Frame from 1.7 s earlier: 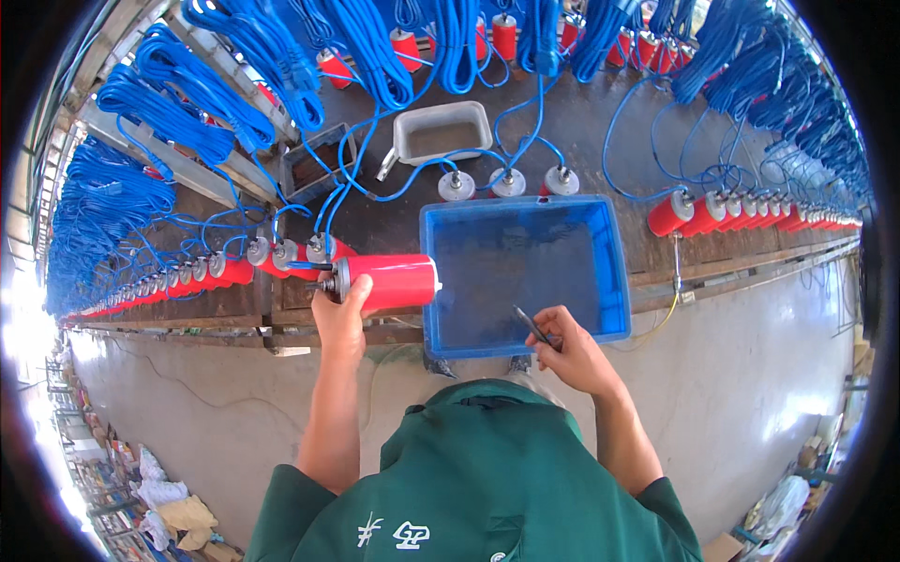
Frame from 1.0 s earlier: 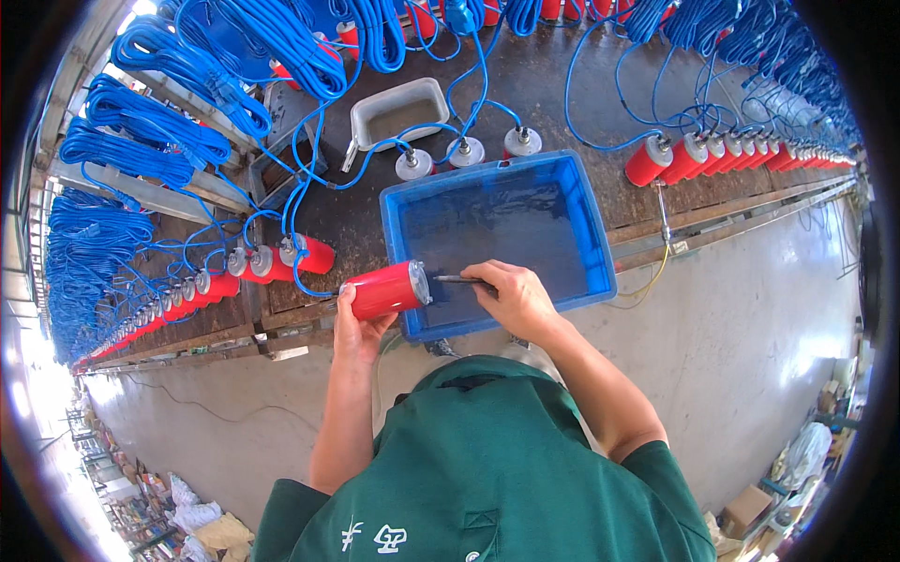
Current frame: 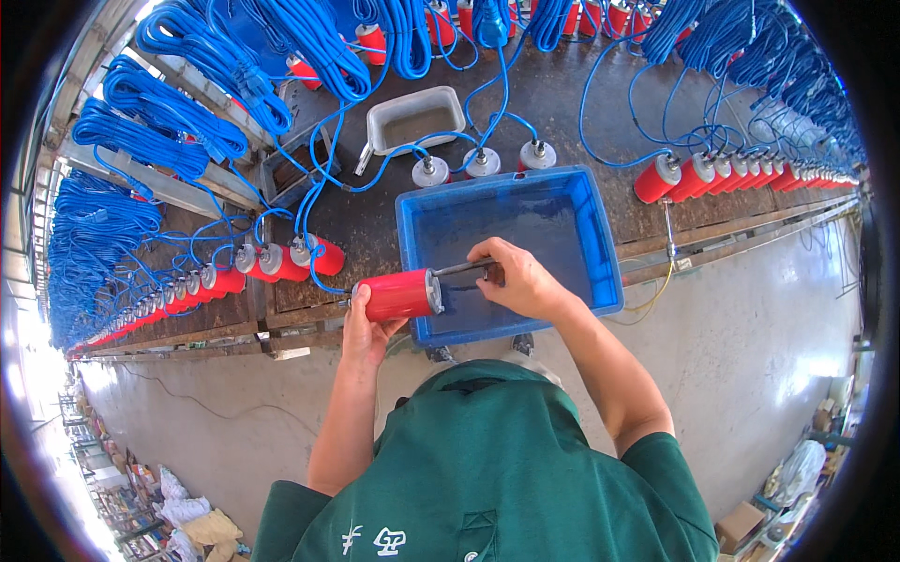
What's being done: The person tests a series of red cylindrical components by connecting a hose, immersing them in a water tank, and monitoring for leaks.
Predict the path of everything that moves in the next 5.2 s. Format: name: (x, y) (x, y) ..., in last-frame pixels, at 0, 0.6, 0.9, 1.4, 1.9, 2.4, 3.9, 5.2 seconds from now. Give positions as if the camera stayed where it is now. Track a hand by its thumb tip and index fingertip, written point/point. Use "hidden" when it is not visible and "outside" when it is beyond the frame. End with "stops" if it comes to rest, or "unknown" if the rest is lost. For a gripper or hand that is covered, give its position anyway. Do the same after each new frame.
right hand: (484, 275)/(476, 259) (490, 242)/(476, 256) (482, 248)/(490, 259) (486, 252)/(490, 272) (486, 264)/(487, 258) (489, 253)/(495, 270) (486, 272)/(495, 259) (649, 227)/(652, 222)

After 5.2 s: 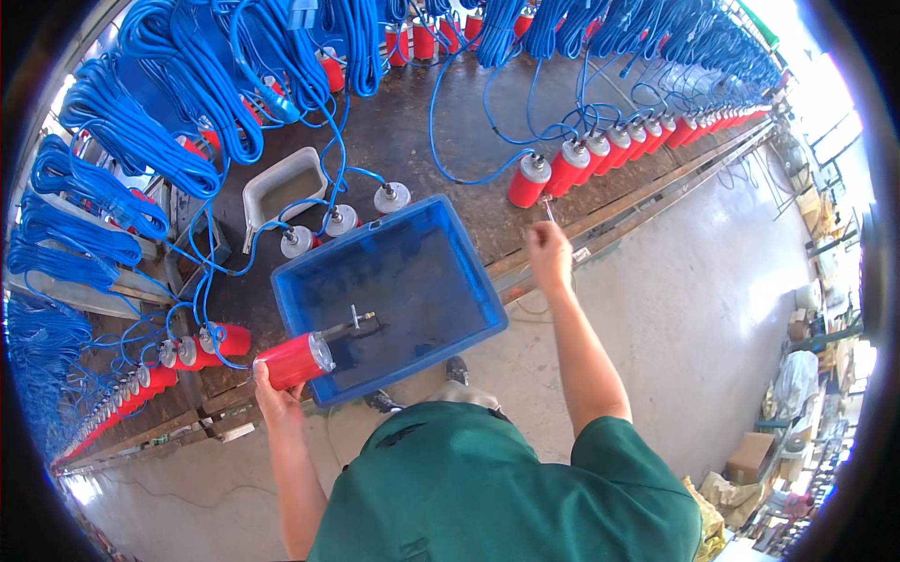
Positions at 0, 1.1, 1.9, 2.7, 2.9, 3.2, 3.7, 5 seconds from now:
red cylindrical pump body with blue cable: (292, 361) (299, 359) (302, 357) (341, 332) (369, 317) (374, 320) (368, 330) (369, 334)
metal T-handled valve tube: (346, 325) (351, 322) (351, 316) (384, 302) (414, 299) (419, 299) (421, 308) (424, 317)
metal air chuck with yellow hose: (551, 219) (458, 324) (393, 346) (576, 254) (569, 265) (572, 237) (553, 223) (555, 226)
left hand: (256, 357)/(272, 348) (263, 355)/(282, 347) (270, 353)/(286, 346) (331, 328)/(310, 323) (354, 308)/(344, 309) (353, 314)/(352, 317) (347, 350)/(337, 340) (338, 357)/(336, 375)
right hand: (529, 231)/(532, 226) (441, 275)/(437, 275) (383, 287)/(376, 293) (569, 255)/(561, 267) (572, 272)/(572, 280) (569, 252)/(573, 248) (557, 244)/(557, 230) (470, 292)/(468, 261)

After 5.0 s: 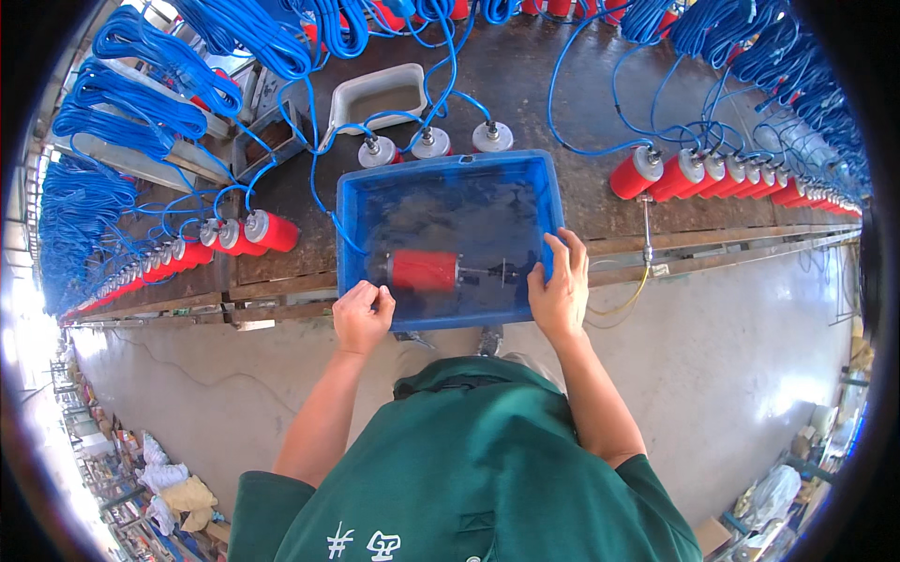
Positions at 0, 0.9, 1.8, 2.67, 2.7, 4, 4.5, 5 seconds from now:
left hand: (383, 282)/(374, 299) (387, 285)/(378, 302) (403, 297)/(393, 309) (410, 303)/(399, 313) stops
right hand: (542, 262)/(552, 230) (545, 265)/(550, 236) (565, 270)/(562, 240) (571, 269)/(566, 241) (571, 269)/(566, 241) (439, 288)/(438, 251) stops

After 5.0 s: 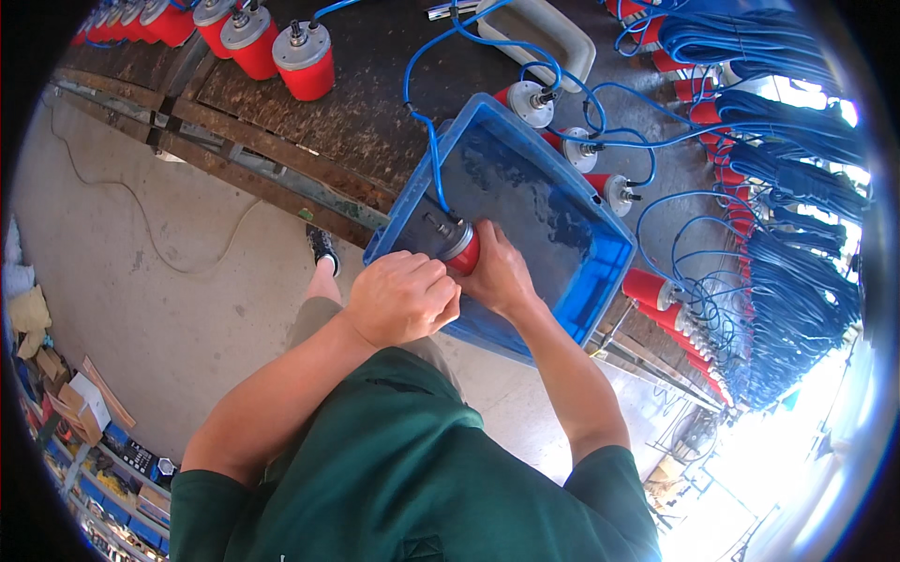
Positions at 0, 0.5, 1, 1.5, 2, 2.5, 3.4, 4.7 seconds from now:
left hand: (451, 286)/(433, 293) (452, 285)/(433, 293) (452, 286)/(433, 294) (457, 289)/(438, 297) (458, 305)/(444, 304) (457, 306)/(442, 306) (453, 299)/(433, 308) (452, 293)/(429, 307)
right hand: (454, 271)/(476, 223) (457, 273)/(479, 224) (458, 270)/(478, 222) (462, 272)/(483, 226) (463, 274)/(488, 234) (464, 276)/(488, 239) (456, 286)/(474, 238) (449, 281)/(470, 232)

